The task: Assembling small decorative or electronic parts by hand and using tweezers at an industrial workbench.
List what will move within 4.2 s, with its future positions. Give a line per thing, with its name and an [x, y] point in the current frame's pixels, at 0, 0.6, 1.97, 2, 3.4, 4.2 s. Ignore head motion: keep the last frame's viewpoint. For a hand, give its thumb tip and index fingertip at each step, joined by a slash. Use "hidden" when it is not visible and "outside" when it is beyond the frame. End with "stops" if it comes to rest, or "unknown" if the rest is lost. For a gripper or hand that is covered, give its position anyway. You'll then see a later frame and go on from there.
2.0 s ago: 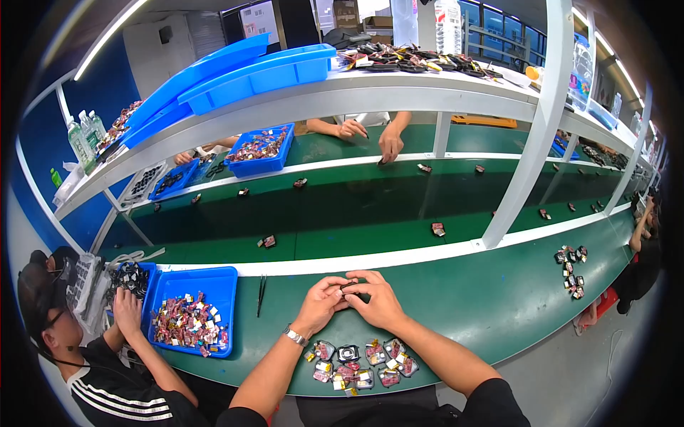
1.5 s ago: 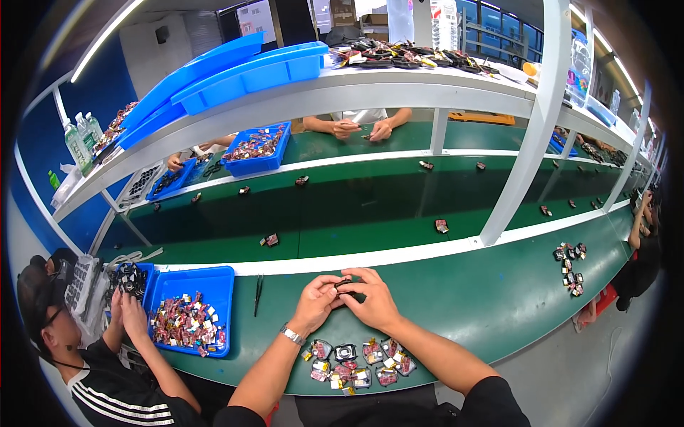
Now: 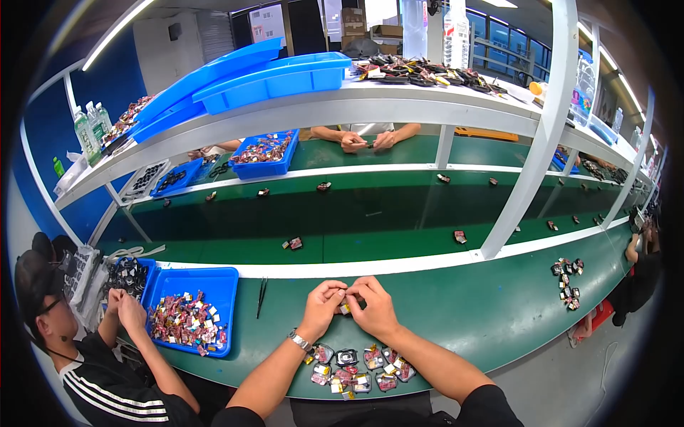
small black and pink electronic module: [345, 303] [353, 281] [400, 239] stops
small black and pink electronic module: [294, 243] [294, 243] [360, 298] [366, 297] [359, 291] [368, 292]
right hand: [352, 296]/[351, 291] [360, 270]/[362, 264] [369, 307]/[359, 292] [363, 307]/[357, 296] [354, 303]/[353, 298] [352, 302]/[350, 296]

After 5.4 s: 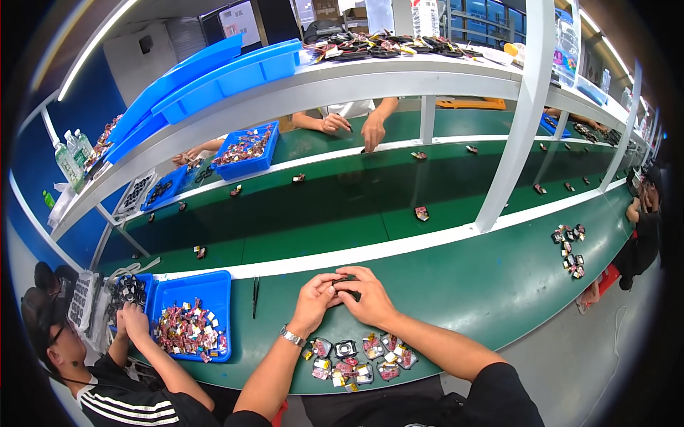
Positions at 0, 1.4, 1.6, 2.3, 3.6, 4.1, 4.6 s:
small black and pink electronic module: [338, 288] [333, 291] [336, 291] [337, 295] [381, 216] [424, 211] [424, 211]
small black and pink electronic module: [390, 342] [390, 342] [390, 342] [390, 342] [390, 342] [389, 327] [340, 289]
left hand: [335, 287]/[339, 276] [336, 285]/[340, 275] [336, 284]/[338, 275] [338, 287]/[341, 274] [330, 280]/[333, 272] [347, 290]/[352, 283] [335, 285]/[340, 271]
right hand: [342, 293]/[338, 285] [345, 291]/[341, 282] [345, 287]/[342, 277] [346, 286]/[343, 279] [390, 220]/[393, 215] [391, 317]/[386, 314] [350, 288]/[347, 276]

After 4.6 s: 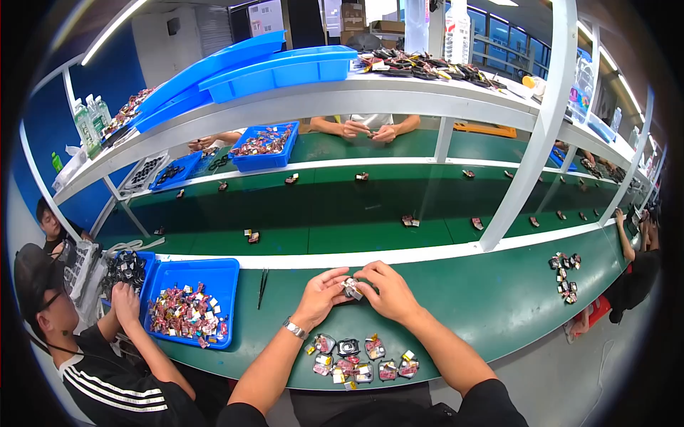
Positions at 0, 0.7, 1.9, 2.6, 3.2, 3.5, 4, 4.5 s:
right hand: [359, 289]/[358, 277] [361, 293]/[360, 287] [358, 293]/[358, 290] [355, 293]/[355, 289] [352, 293]/[348, 286] [352, 294]/[347, 285] [356, 289]/[354, 281] [355, 288]/[353, 281]

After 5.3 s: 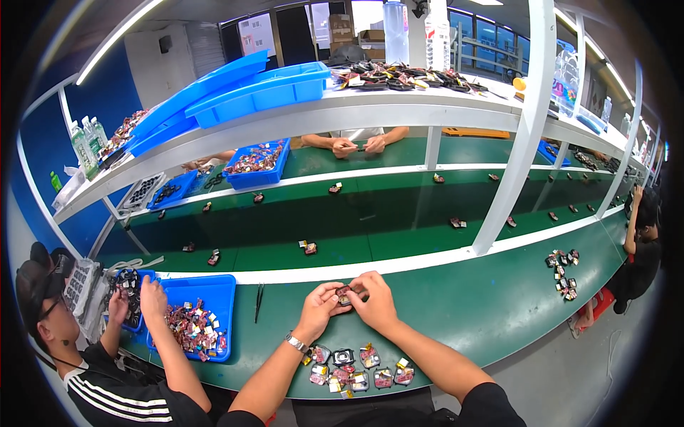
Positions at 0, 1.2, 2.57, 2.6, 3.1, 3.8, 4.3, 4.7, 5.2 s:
small black and pink electronic module: [344, 296] [414, 233] stops
small black and pink electronic module: [309, 248] [315, 248] [333, 301] [334, 300] [334, 301] [337, 293] [334, 293] stops
left hand: [337, 295]/[342, 286] [320, 283]/[322, 278] [333, 292]/[338, 279] [334, 293]/[338, 280] [342, 299]/[345, 286] [333, 295]/[339, 286] stops
right hand: [350, 294]/[351, 287] [324, 251]/[339, 238] [347, 298]/[343, 290] [347, 299]/[344, 290] [349, 299]/[347, 295] [343, 300]/[341, 295] [340, 302]/[335, 294] [340, 300]/[336, 292] [342, 296]/[340, 290]

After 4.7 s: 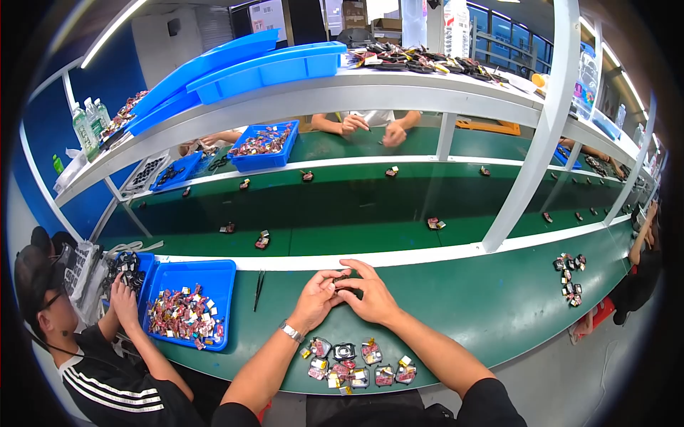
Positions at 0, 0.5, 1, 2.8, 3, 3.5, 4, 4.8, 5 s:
small black and pink electronic module: [336, 286] [336, 288] [341, 293] [391, 241] stops
small black and pink electronic module: [262, 240] [262, 240] [262, 240] [329, 284] [335, 284] [339, 290] stops
right hand: [344, 292]/[340, 283] [346, 288]/[344, 281] [346, 283]/[345, 273] [353, 285]/[350, 272] [353, 291]/[349, 278] [354, 290]/[348, 281] [350, 291]/[349, 287] [346, 292]/[343, 286] [346, 292]/[342, 285]

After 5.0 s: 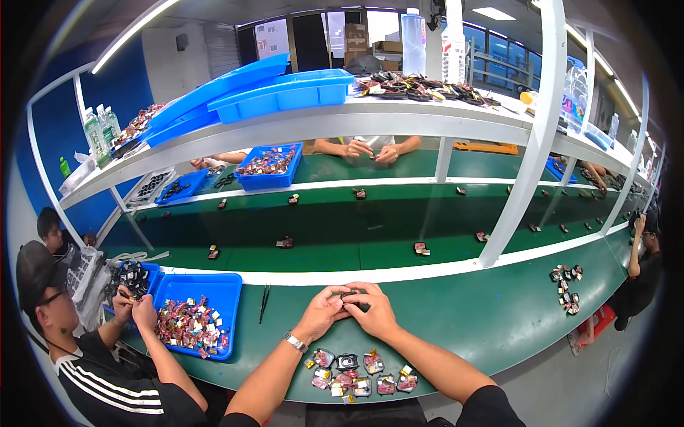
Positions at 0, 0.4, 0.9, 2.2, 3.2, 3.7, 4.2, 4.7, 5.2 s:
small black and pink electronic module: [284, 242] [284, 242] [284, 242] [284, 242] [317, 247] [345, 308] stops
small black and pink electronic module: [345, 300] [345, 299] [343, 296] [347, 305] [395, 250] stops
left hand: [341, 301]/[346, 291] [340, 300]/[343, 291] [337, 298]/[342, 287] [341, 297]/[344, 291] [321, 284]/[323, 280] [343, 297]/[352, 291] [343, 302]/[349, 292] stops
right hand: [349, 306]/[345, 299] [348, 306]/[344, 298] [348, 303]/[344, 294] [349, 300]/[350, 290] [329, 255]/[331, 231] [359, 310]/[349, 285] [354, 311]/[350, 303] [353, 312]/[352, 308] [351, 309]/[349, 303]

